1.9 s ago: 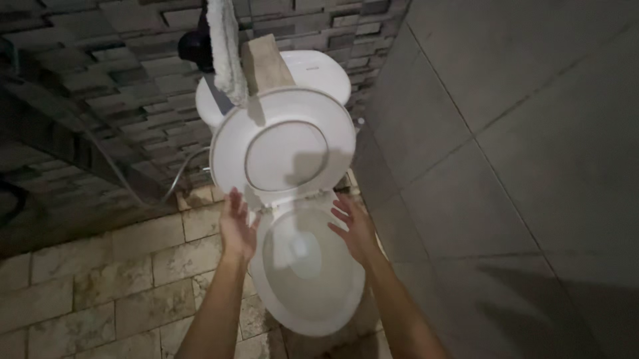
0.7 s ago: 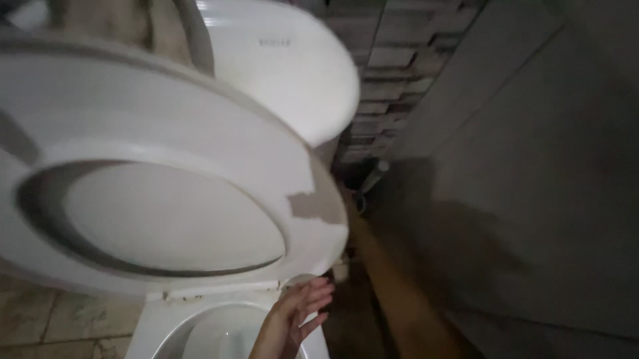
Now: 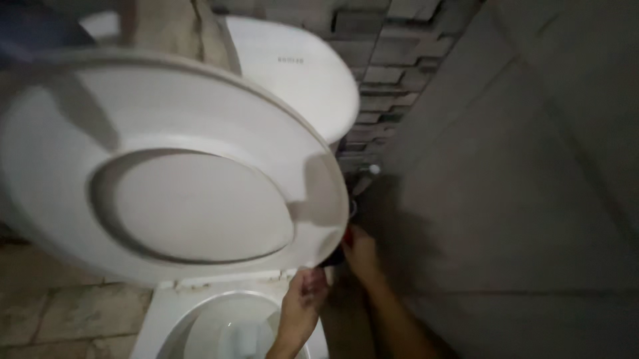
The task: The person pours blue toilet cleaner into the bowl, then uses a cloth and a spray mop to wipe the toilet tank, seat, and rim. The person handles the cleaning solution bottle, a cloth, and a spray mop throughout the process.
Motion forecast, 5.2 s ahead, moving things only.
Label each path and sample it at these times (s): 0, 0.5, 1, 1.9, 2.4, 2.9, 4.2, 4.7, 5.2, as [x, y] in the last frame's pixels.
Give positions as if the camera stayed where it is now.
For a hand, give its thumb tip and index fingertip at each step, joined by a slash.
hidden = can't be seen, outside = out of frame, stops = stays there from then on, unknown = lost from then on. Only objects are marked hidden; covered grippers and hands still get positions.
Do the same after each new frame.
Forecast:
blue toilet cleaner bottle: [334, 255] outside hidden hidden hidden hidden outside outside [279, 351]
red bottle cap: [348, 237] outside hidden hidden hidden hidden outside outside outside
left hand: [327, 286]/[323, 276] outside/[306, 326] unknown
right hand: [338, 245]/[347, 239] outside unknown

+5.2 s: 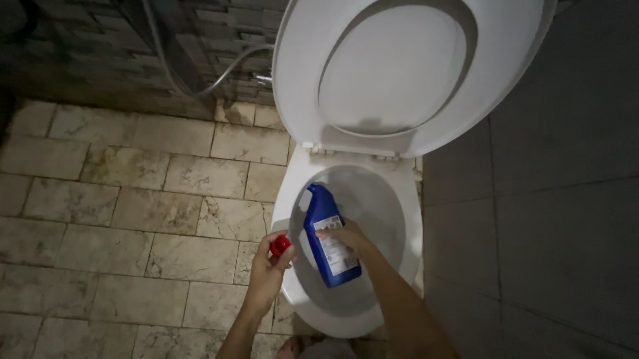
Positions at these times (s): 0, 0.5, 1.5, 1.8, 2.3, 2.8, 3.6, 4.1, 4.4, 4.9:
blue toilet cleaner bottle: [330, 237] [343, 270] [402, 206] [357, 202] [346, 244] [383, 263] hidden hidden hidden hidden
red bottle cap: [280, 245] [273, 249] [241, 286] [249, 281] [274, 263] [318, 228] hidden hidden hidden hidden
left hand: [291, 248]/[286, 233] [284, 251]/[281, 237] [254, 285]/[250, 267] [259, 280]/[255, 261] [287, 271]/[282, 251] [326, 238]/[310, 223] unknown
right hand: [319, 236]/[323, 226] [338, 276]/[339, 267] [379, 200]/[383, 190] [354, 204]/[356, 190] [338, 256]/[357, 239] [368, 277]/[409, 253] unknown

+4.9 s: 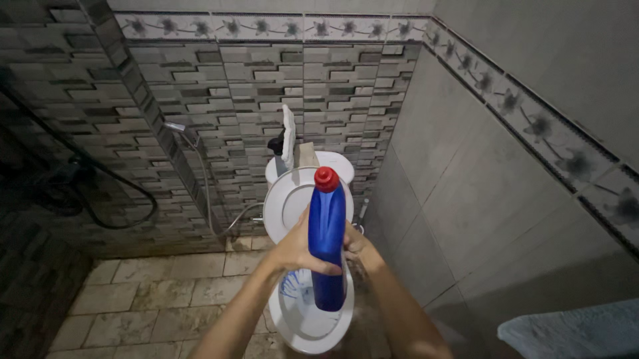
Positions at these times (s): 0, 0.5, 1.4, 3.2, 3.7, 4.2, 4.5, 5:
blue toilet cleaner bottle: [327, 247] [308, 262] [307, 263] [345, 251] hidden hidden hidden hidden
red bottle cap: [326, 179] [311, 216] [316, 221] hidden hidden hidden hidden hidden
left hand: [336, 275]/[341, 205] [327, 274]/[302, 225] [325, 272]/[300, 228] unknown
right hand: [339, 228]/[316, 212] [317, 233]/[308, 215] [309, 228]/[309, 212] [343, 257]/[350, 257] [325, 250]/[327, 248] [367, 238]/[368, 240] [338, 244]/[336, 243] [322, 192]/[323, 190]

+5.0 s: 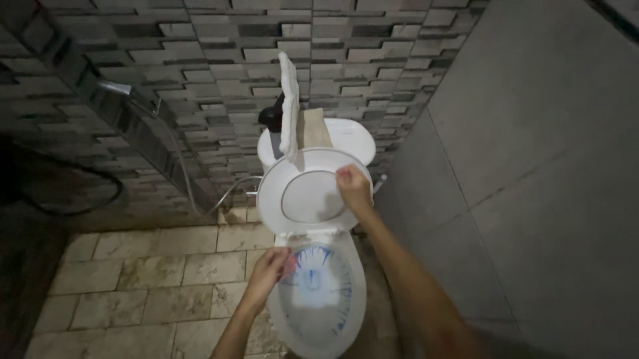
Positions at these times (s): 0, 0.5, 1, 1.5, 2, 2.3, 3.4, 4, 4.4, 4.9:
beige cloth: [313, 130] [312, 134] [326, 128] [347, 150] [360, 158] [340, 175] [354, 310] [350, 212] [346, 197] [355, 196]
spray mop with white pad: [281, 118] [281, 118] [281, 118] [281, 118] [281, 118] [281, 118] [281, 118] [281, 118] [283, 119] [284, 139]
white toilet seat: [313, 192] [313, 192] [315, 195] [323, 204] [323, 212] [320, 252] [321, 288] stops
left hand: [283, 251]/[291, 252] [284, 249]/[287, 248] [305, 181]/[286, 164] [298, 198]/[303, 178] [296, 210]/[308, 195] [299, 274]/[313, 255] [312, 338]/[311, 325] [298, 202]/[288, 190] [285, 147]/[270, 130] [296, 171]/[287, 170]
right hand: [339, 176]/[340, 173] [308, 146]/[326, 137] [330, 135]/[334, 125] [348, 159]/[358, 151] [364, 163]/[368, 159] [350, 176]/[351, 170] [364, 306]/[359, 310] [358, 220]/[351, 212] [359, 202]/[348, 193] [366, 201]/[355, 191]

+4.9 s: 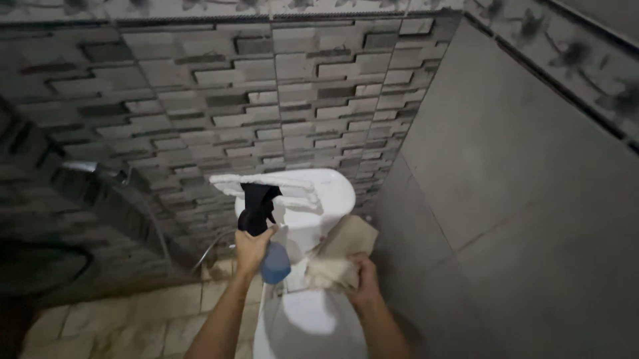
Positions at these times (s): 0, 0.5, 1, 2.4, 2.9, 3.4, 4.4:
beige cloth: [339, 254] [328, 320] [370, 322] [345, 312] [341, 310] [327, 267] [305, 200]
spray mop with white pad: [260, 211] outside outside outside outside [219, 328] [203, 214]
left hand: [275, 229]/[266, 228] [302, 336]/[289, 311] outside/[296, 348] outside outside [252, 343]/[245, 325] [242, 248]/[230, 241]
right hand: [351, 257]/[338, 246] [339, 314]/[323, 302] [385, 326]/[362, 319] [357, 329]/[350, 322] [353, 312]/[337, 308] [346, 258]/[338, 255] [285, 208]/[289, 192]

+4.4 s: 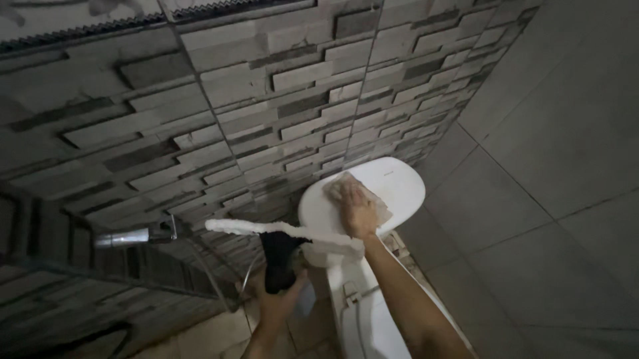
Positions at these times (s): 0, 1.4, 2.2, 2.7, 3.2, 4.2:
beige cloth: [355, 199] [356, 209] [364, 186] [310, 227] [390, 213] [339, 245]
spray mop with white pad: [282, 259] [301, 249] [293, 267] [284, 267] [302, 276] [282, 299]
left hand: [302, 272]/[283, 265] [323, 262]/[312, 253] [317, 280]/[302, 270] [308, 278]/[296, 274] [321, 285]/[310, 283] [301, 304]/[290, 302]
right hand: [334, 214]/[334, 194] [371, 216]/[379, 205] [354, 182]/[363, 174] [298, 248]/[294, 231] [391, 230]/[399, 220] [341, 257]/[323, 246]

